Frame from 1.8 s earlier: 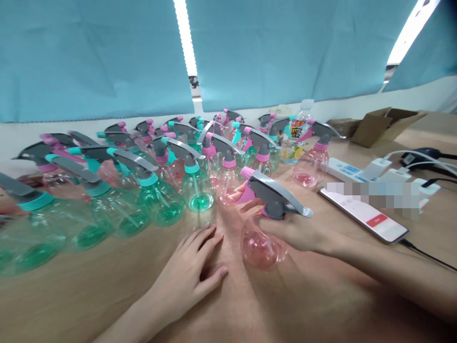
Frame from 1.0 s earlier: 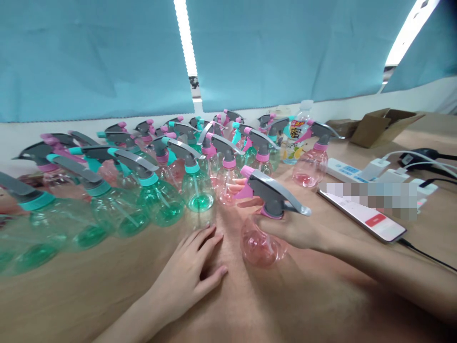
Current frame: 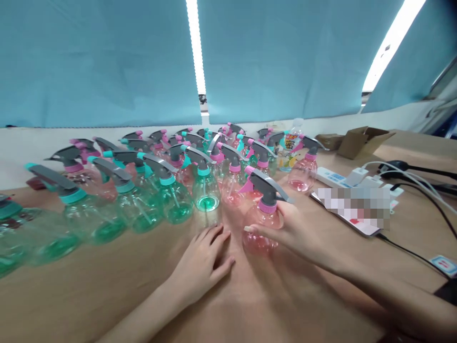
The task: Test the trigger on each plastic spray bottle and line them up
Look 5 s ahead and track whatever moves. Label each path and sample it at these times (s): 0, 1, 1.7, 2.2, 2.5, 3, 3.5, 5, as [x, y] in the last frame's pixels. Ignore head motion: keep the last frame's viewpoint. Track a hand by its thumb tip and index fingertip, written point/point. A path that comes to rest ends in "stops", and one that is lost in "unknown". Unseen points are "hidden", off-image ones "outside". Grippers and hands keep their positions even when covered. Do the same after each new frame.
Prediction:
pink spray bottle: [263, 217] [297, 167] [291, 163] [285, 165] stops
pink spray bottle: [304, 169] [304, 169] [304, 169] [304, 169] [303, 164] [312, 158] [298, 197] hidden
left hand: [230, 257]/[230, 234] [283, 233]/[285, 218] [288, 222]/[287, 209] [286, 219]/[287, 208] [285, 215]/[287, 207] [285, 213]/[288, 208] [288, 227]/[277, 195] [244, 255]/[241, 222]
right hand: [250, 226]/[257, 213] [283, 172]/[290, 166] [278, 167]/[281, 157] [313, 165]/[310, 164] [313, 155]/[314, 152] [319, 141]/[316, 146] [307, 181]/[303, 175] unknown

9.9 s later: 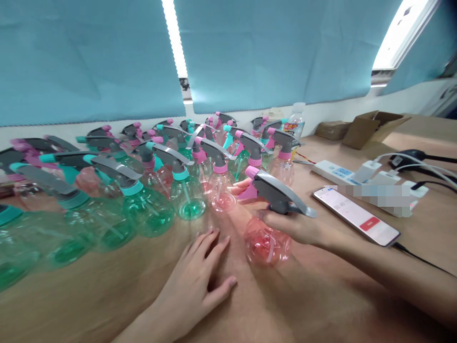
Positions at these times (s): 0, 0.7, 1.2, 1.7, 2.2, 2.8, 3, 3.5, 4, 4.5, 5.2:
right hand: [257, 216]/[232, 190] [257, 213]/[234, 188] [257, 215]/[239, 195] [258, 215]/[242, 198] [265, 216]/[273, 207] [266, 217]/[273, 209] [264, 217]/[268, 210] [259, 218]/[260, 207] [258, 216]/[249, 206] [259, 216]/[251, 208] [266, 219]/[269, 209]

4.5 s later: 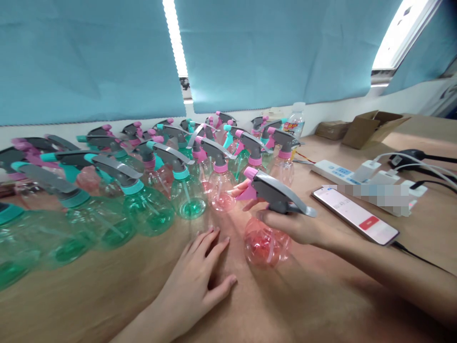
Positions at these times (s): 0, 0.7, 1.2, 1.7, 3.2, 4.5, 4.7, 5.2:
pink spray bottle: [269, 225] [274, 227] [274, 226] [270, 225] [270, 225] [270, 254] [265, 256] [262, 254]
right hand: [259, 214]/[251, 207] [266, 217]/[269, 208] [272, 216]/[273, 212] [264, 214]/[259, 210] [260, 216]/[248, 208] [259, 238]/[264, 237] [249, 240]/[238, 226] [240, 254]/[232, 207]

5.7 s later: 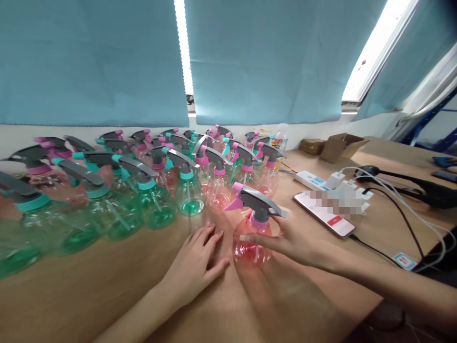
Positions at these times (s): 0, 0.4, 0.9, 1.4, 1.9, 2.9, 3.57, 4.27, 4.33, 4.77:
pink spray bottle: [254, 232] [294, 197] [293, 167] [286, 170] [288, 169] [288, 173] stops
left hand: [226, 258]/[223, 234] [239, 258]/[239, 235] [280, 234]/[278, 218] [279, 228]/[277, 212] [280, 229]/[277, 212] [220, 261]/[224, 239] outside/[25, 320] unknown
right hand: [247, 241]/[242, 220] [295, 193]/[295, 197] [294, 156]/[295, 160] [284, 161]/[285, 161] [289, 161]/[290, 152] [228, 249]/[219, 233] [46, 341]/[47, 308] outside outside outside

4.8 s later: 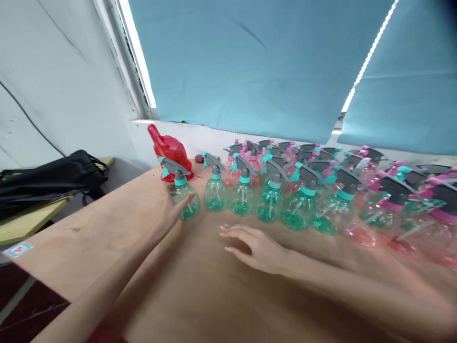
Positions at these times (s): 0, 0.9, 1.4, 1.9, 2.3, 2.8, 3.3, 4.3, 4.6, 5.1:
green spray bottle: [183, 193] [318, 253] [398, 269] [424, 275] [426, 276] [439, 280] [425, 275] [419, 275] [421, 277] [419, 273]
left hand: [193, 192]/[181, 185] [380, 291]/[354, 242] outside [386, 287]/[384, 256] [381, 294]/[380, 260] stops
right hand: [231, 250]/[221, 237] [357, 242]/[348, 219] [453, 249]/[448, 235] outside outside/[454, 237] outside outside outside/[453, 228] outside/[456, 230] outside/[454, 224]

